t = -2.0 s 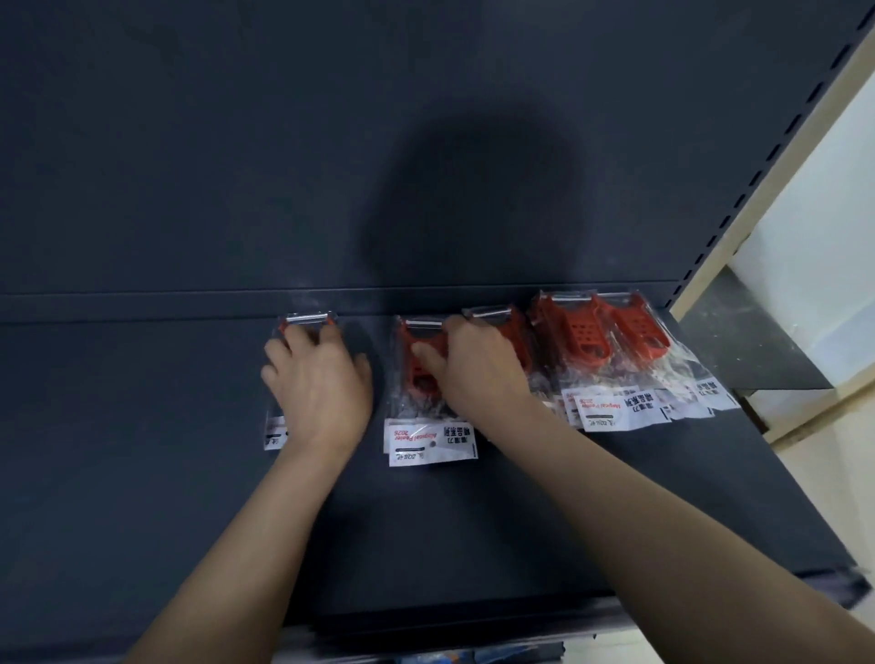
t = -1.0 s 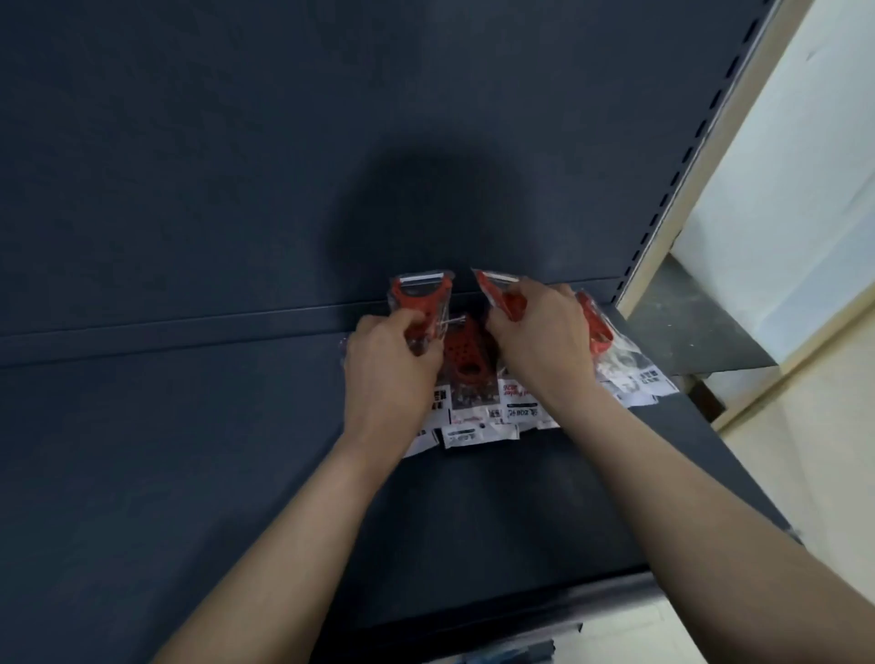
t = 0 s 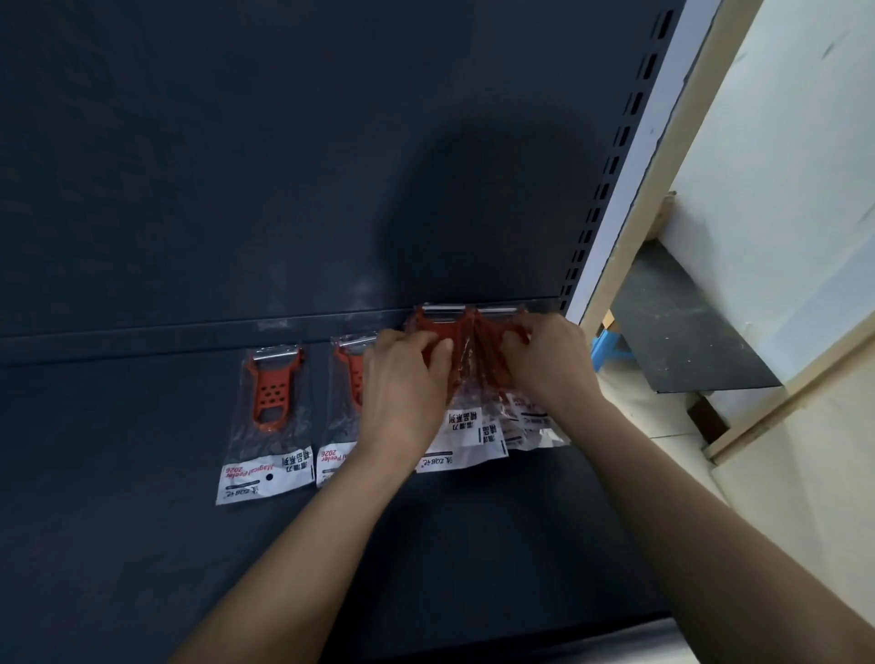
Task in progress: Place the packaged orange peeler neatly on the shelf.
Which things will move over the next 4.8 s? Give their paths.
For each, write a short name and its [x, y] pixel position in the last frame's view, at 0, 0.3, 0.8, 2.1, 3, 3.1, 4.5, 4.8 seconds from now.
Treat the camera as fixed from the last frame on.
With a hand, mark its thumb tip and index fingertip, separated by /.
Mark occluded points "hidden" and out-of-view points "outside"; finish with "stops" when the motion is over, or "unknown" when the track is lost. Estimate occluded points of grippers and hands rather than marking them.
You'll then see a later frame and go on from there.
packaged orange peeler: [272, 418] [272, 418] [285, 415] [347, 388] [352, 391] [352, 391] [364, 393] [374, 390]
left hand: [449, 336]/[440, 334] [434, 335]/[430, 312] [293, 374]/[295, 353] [353, 376]/[353, 378] [441, 344]/[424, 318] [455, 347]/[436, 322] [341, 360]/[328, 363] [362, 362]/[361, 352]
right hand: [519, 328]/[510, 334] [516, 325]/[507, 318] [400, 322]/[398, 308] [430, 331]/[448, 329] [499, 334]/[518, 339] [500, 337]/[513, 350] [504, 326]/[528, 326] [495, 334]/[497, 350]

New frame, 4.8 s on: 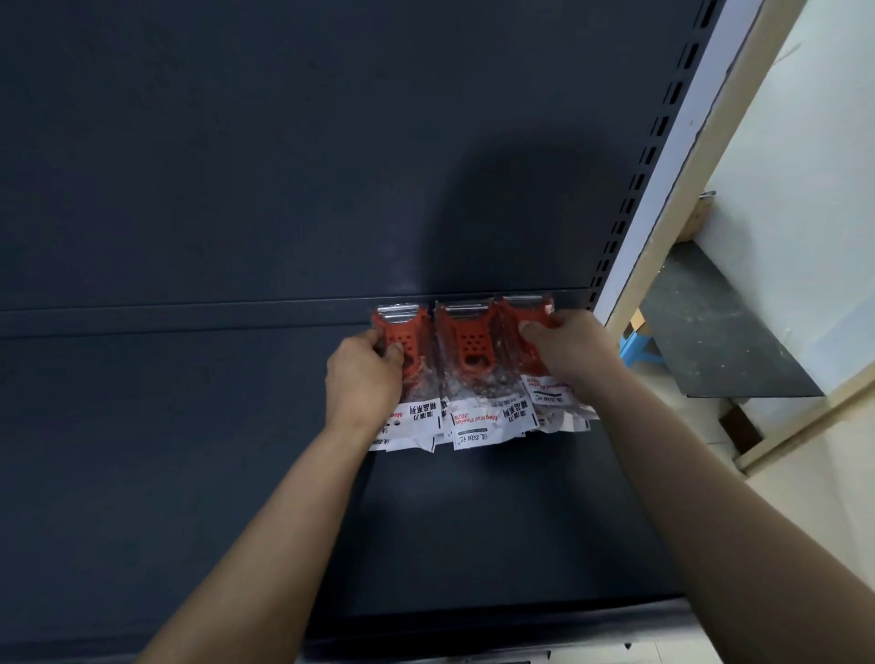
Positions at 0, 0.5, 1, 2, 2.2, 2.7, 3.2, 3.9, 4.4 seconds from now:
packaged orange peeler: [536, 350] [535, 348] [542, 350] [384, 417] hidden hidden hidden hidden hidden
left hand: [396, 341]/[395, 333] [379, 330]/[383, 340] [389, 326]/[379, 307] outside outside outside outside outside outside
right hand: [525, 320]/[526, 336] [544, 308]/[536, 334] [559, 304]/[552, 329] [49, 455]/[104, 406] outside outside outside outside outside

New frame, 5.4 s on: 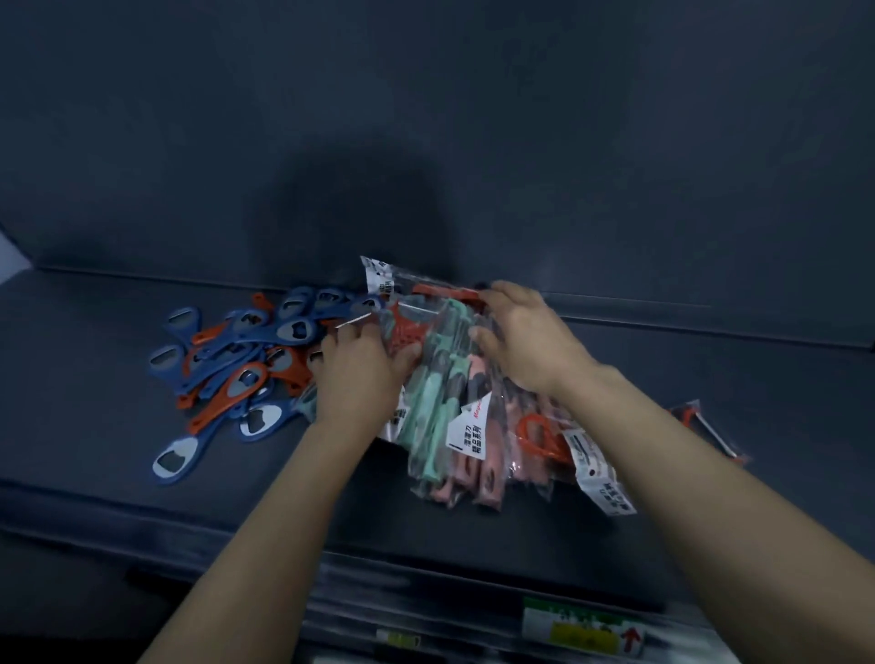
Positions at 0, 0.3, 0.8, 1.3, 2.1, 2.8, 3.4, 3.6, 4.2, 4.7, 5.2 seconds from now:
packaged orange peeler: [690, 438] [690, 438] [690, 438] [690, 438] [690, 438] [803, 482] [755, 481] [766, 481] outside outside outside
packaged orange peeler: [563, 449] [563, 449] [563, 449] [563, 449] [563, 449] [643, 464] [584, 441] [575, 437] [729, 432] outside outside
packaged orange peeler: [403, 349] [400, 360] [355, 357] [434, 367] [600, 469] [684, 457] [645, 474] [630, 471] [801, 447] outside outside
packaged orange peeler: [431, 288] [425, 286] [457, 287] [540, 383] [707, 467] [829, 477] [780, 477] [792, 476] outside outside outside
left hand: [415, 341]/[372, 341] [416, 360]/[370, 345] [358, 361]/[346, 330] [423, 378]/[422, 343] [599, 462]/[593, 439] [736, 472]/[686, 440] [681, 472]/[643, 445] [662, 482]/[618, 417] [852, 431]/[820, 404] outside outside
right hand: [474, 327]/[483, 289] [476, 311]/[469, 296] [534, 298]/[503, 281] [580, 352]/[550, 354] [683, 407]/[725, 407] [817, 463]/[850, 420] [760, 473]/[807, 414] [766, 471]/[818, 413] outside outside outside

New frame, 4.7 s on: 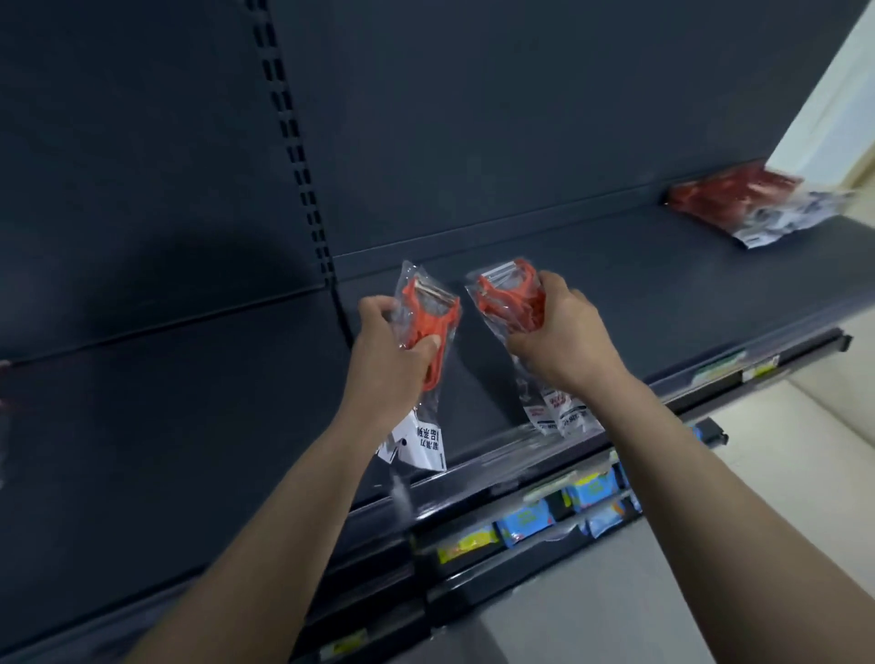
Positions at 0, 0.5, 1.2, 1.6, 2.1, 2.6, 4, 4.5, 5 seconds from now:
packaged orange peeler: [526, 342] [687, 295] [696, 265] [713, 269] stops
packaged orange peeler: [425, 363] [571, 311] [611, 293] [624, 296] [625, 284] [704, 212] [756, 194] [763, 191] [763, 191]
packaged orange peeler: [410, 363] [591, 298] [629, 278] [662, 294] [660, 288] [659, 285] [659, 285] [659, 285] [655, 278]
packaged orange peeler: [533, 335] [683, 294] [690, 266] [702, 266] [706, 257] [762, 201] [778, 189] [787, 183] [787, 183]
left hand: [434, 329]/[404, 303] [618, 261]/[587, 249] [647, 248]/[634, 249] [674, 250]/[638, 249] [680, 243]/[642, 240] [766, 180]/[745, 176] [782, 156]/[758, 163] [702, 213]/[685, 207] [666, 267]/[648, 260]
right hand: [509, 332]/[532, 280] [673, 282]/[687, 245] [685, 253]/[692, 228] [697, 243]/[695, 223] [712, 230]/[717, 220] [776, 169]/[779, 163] [784, 155]/[788, 167] [734, 181]/[721, 177] [679, 239]/[672, 231]

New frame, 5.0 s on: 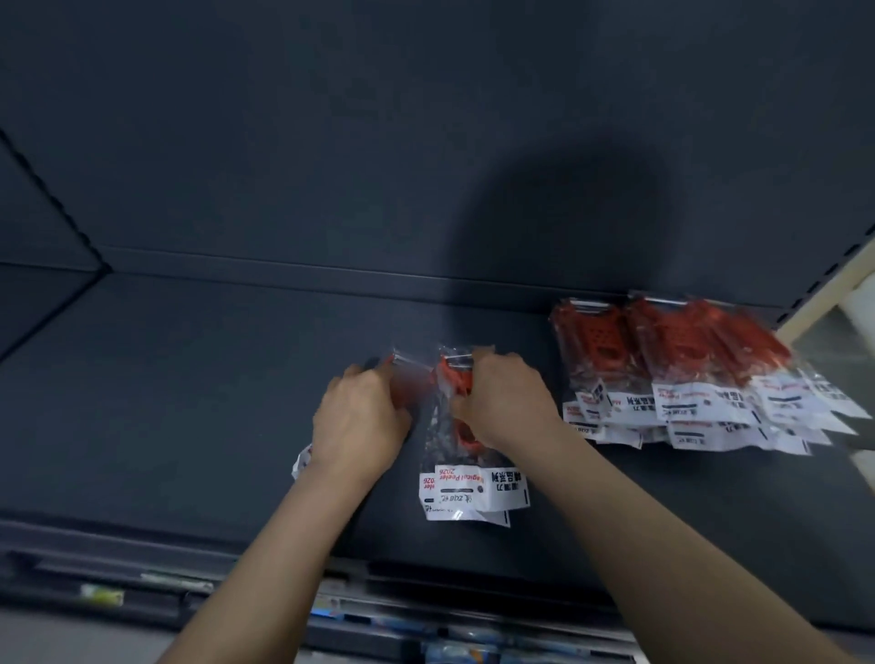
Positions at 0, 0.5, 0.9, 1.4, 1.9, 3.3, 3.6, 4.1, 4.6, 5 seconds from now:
packaged orange peeler: [462, 449] [462, 449] [462, 449] [462, 449] [462, 449] [626, 340] [623, 345] [637, 348] [638, 347] [645, 354]
packaged orange peeler: [369, 411] [515, 351] [601, 350] [617, 348] [614, 348] hidden hidden hidden hidden hidden
packaged orange peeler: [759, 359] [759, 359] [759, 359] [759, 359] [759, 359] hidden [747, 363] [758, 366] [766, 362] [788, 362]
packaged orange peeler: [468, 424] [596, 365] [685, 353] [671, 351] [681, 352] [684, 352] [707, 357] stops
left hand: [397, 404]/[394, 382] [532, 329]/[527, 319] [620, 322]/[598, 316] [610, 299]/[596, 302] [576, 312]/[567, 305] [617, 289]/[592, 273] [617, 313]/[609, 299] [636, 302]/[618, 295] [640, 304]/[616, 294] [680, 296]/[667, 276]
right hand: [443, 373]/[479, 358] [596, 322]/[622, 322] [676, 303]/[708, 330] [693, 302]/[702, 318] [676, 293]/[672, 302] [696, 309]/[699, 309] [741, 328]/[748, 339] [746, 326]/[746, 343] [800, 310]/[790, 341] [796, 306]/[794, 310]

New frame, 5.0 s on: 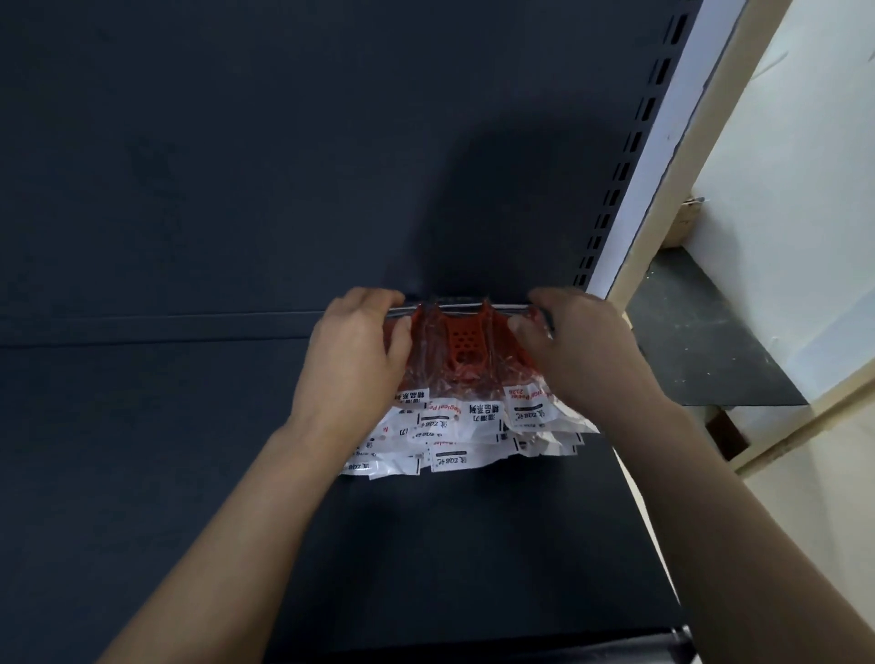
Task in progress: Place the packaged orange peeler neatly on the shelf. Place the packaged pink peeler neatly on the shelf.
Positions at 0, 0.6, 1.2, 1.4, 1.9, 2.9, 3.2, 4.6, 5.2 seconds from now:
left hand: [402, 315]/[399, 293] [64, 457]/[85, 423] outside unknown
right hand: [513, 311]/[526, 313] [158, 437]/[198, 367] outside outside outside outside outside outside outside

